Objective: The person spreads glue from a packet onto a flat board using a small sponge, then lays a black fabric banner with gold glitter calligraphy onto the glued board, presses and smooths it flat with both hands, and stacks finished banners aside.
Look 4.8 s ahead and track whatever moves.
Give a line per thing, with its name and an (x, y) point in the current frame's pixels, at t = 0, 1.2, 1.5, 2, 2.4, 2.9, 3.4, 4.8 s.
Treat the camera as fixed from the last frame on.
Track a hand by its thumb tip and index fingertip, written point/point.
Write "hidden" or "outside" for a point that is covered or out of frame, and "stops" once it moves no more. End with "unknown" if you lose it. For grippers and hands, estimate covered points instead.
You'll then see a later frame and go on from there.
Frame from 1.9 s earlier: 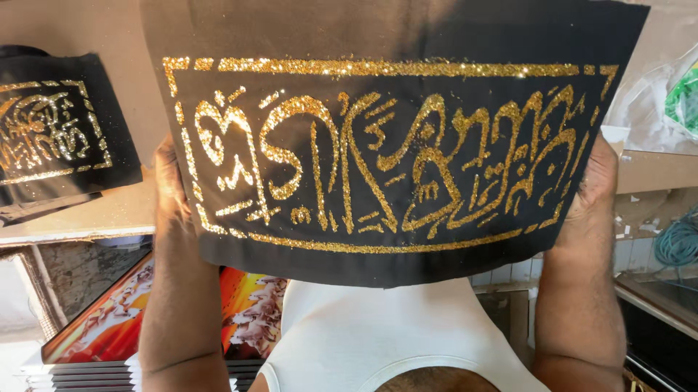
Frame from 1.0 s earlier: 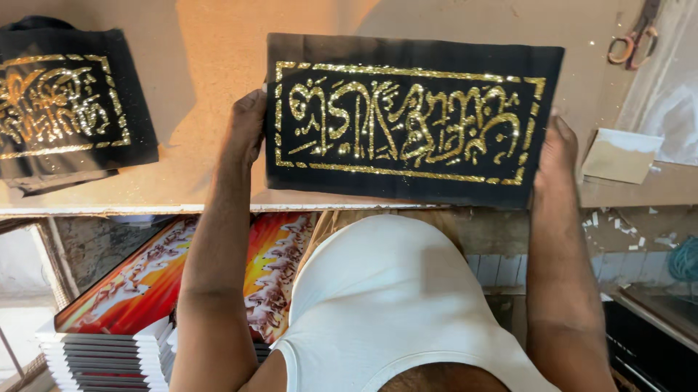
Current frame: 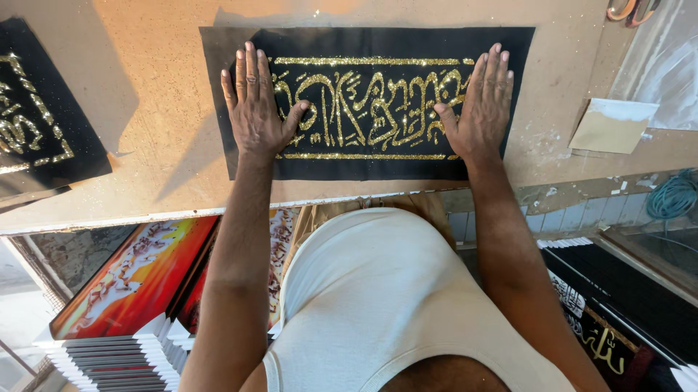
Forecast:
left hand: (309, 99)/(256, 53) (312, 97)/(254, 46) (307, 95)/(252, 44) (312, 99)/(254, 46) (314, 100)/(254, 48) (354, 90)/(329, 34) (295, 83)/(244, 27) (293, 125)/(243, 78)
right hand: (436, 104)/(486, 56) (420, 100)/(481, 53) (289, 139)/(309, 67) (407, 106)/(461, 58) (433, 104)/(495, 60) (338, 117)/(370, 44) (453, 86)/(516, 37) (312, 175)/(312, 131)

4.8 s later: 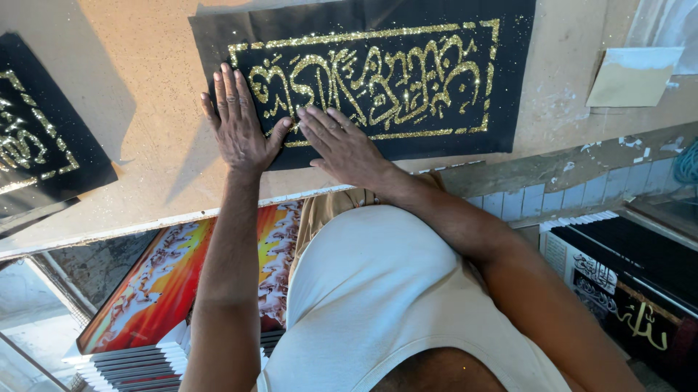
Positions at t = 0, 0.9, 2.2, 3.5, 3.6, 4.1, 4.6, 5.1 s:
black banner with gold calligraphy: (365, 84) (365, 84) (365, 84) (102, 19) outside outside outside outside
left hand: (290, 116)/(235, 73) (330, 78)/(297, 21) (295, 167)/(251, 133) (86, 139)/(84, 132) outside outside outside outside
right hand: (315, 167)/(310, 121) (353, 86)/(378, 12) (442, 140)/(483, 90) (435, 154)/(492, 107) (436, 153)/(489, 112) (460, 197)/(496, 179) (461, 194)/(496, 185) (611, 194)/(543, 120)

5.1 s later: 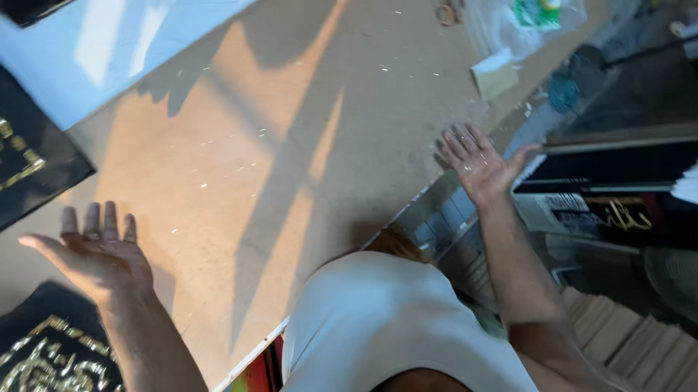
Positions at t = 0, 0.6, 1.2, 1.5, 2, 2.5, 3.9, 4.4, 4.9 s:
small beige glue spreader card: (495, 75) (487, 77) (563, 39) (562, 31) (543, 21) outside outside (552, 26) (546, 24)
white and green Tip Top glue packet: (538, 9) (538, 9) (538, 9) (538, 9) outside outside outside stops
left hand: (29, 241)/(62, 213) (304, 147)/(329, 141) (424, 74)/(419, 82) outside outside outside outside unknown
right hand: (539, 143)/(464, 125) (477, 95)/(519, 77) (575, 40)/(567, 37) (577, 27)/(566, 26) (554, 15)/(544, 20) outside (561, 3)/outside (562, 32)/(557, 18) (557, 25)/(547, 22)

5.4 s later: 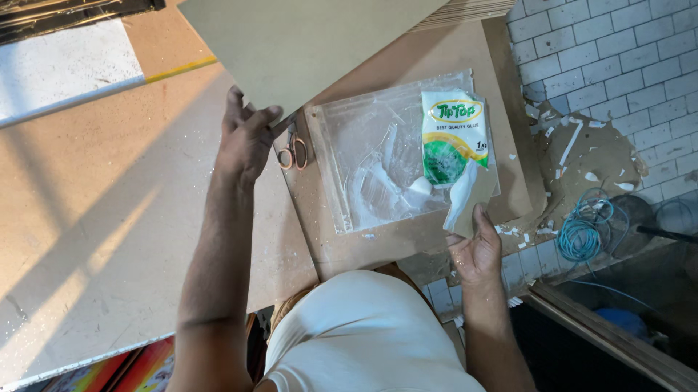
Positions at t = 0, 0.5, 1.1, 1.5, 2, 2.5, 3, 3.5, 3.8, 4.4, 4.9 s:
small beige glue spreader card: (469, 199) (404, 224) (192, 289) (153, 359) (130, 349) (187, 344) (232, 317) (197, 343) (153, 361) (202, 332) (320, 319)
flat rectangular tan board: (316, 27) (166, 206) (166, 277) (184, 265) (185, 272) (183, 276) (136, 269) (145, 266) (145, 266) (145, 266) (207, 305)
left hand: (270, 109)/(253, 80) (69, 286)/(68, 272) (123, 304)/(101, 296) (142, 293)/(118, 261) (143, 291)/(120, 258) (141, 298)/(118, 281) (161, 314)/(151, 321) (150, 298)/(133, 261) (150, 297)/(132, 261) (155, 299)/(135, 266) (131, 295)/(111, 278)
right hand: (481, 208)/(472, 191) (410, 241)/(405, 216) (206, 305)/(201, 294) (174, 356)/(162, 347) (149, 366)/(137, 357) (196, 355)/(197, 341) (235, 333)/(240, 320) (215, 354)/(209, 345) (174, 366)/(173, 358) (212, 349)/(214, 342) (320, 333)/(329, 317)

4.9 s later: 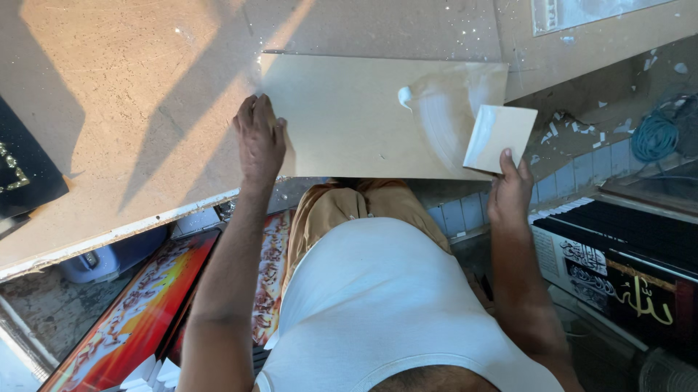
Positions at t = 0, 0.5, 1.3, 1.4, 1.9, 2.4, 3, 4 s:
small beige glue spreader card: (499, 139) (438, 95) (320, 156) (328, 140) (281, 178) (284, 136) (303, 184) (353, 133)
flat rectangular tan board: (384, 118) (363, 88) (359, 92) (359, 92) (359, 92) (359, 92) (359, 92) (305, 78)
left hand: (282, 119)/(266, 93) (264, 146)/(243, 97) (270, 149)/(244, 79) (272, 149)/(244, 79) (274, 148)/(245, 76) (271, 141)/(248, 79) (262, 121)/(243, 77) (285, 148)/(266, 108)
right hand: (507, 149)/(504, 140) (447, 123)/(446, 107) (337, 179)/(335, 167) (329, 174)/(326, 160) (306, 180)/(303, 171) (308, 152)/(301, 142) (317, 197)/(315, 192) (368, 163)/(362, 147)

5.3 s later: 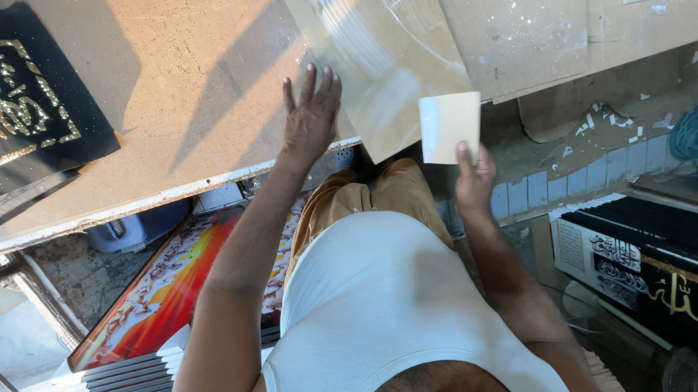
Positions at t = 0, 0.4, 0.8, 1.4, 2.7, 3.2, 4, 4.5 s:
small beige glue spreader card: (449, 128) (528, 156) (509, 71) (459, 103) (359, 73) outside outside hidden
flat rectangular tan board: (382, 44) (430, 95) (391, 68) (373, 53) stops
left hand: (330, 107)/(342, 78) (351, 131)/(312, 80) (309, 165)/(271, 123) (308, 159)/(285, 129) (311, 153)/(284, 121) (305, 152)/(281, 120) (269, 152)/(229, 143) (130, 149)/(110, 140)
right hand: (460, 149)/(455, 144) (532, 170)/(529, 162) (521, 90)/(524, 74) (476, 130)/(473, 117) (379, 98)/(377, 95) (516, 17)/(518, 13) outside (517, 55)/(506, 54)

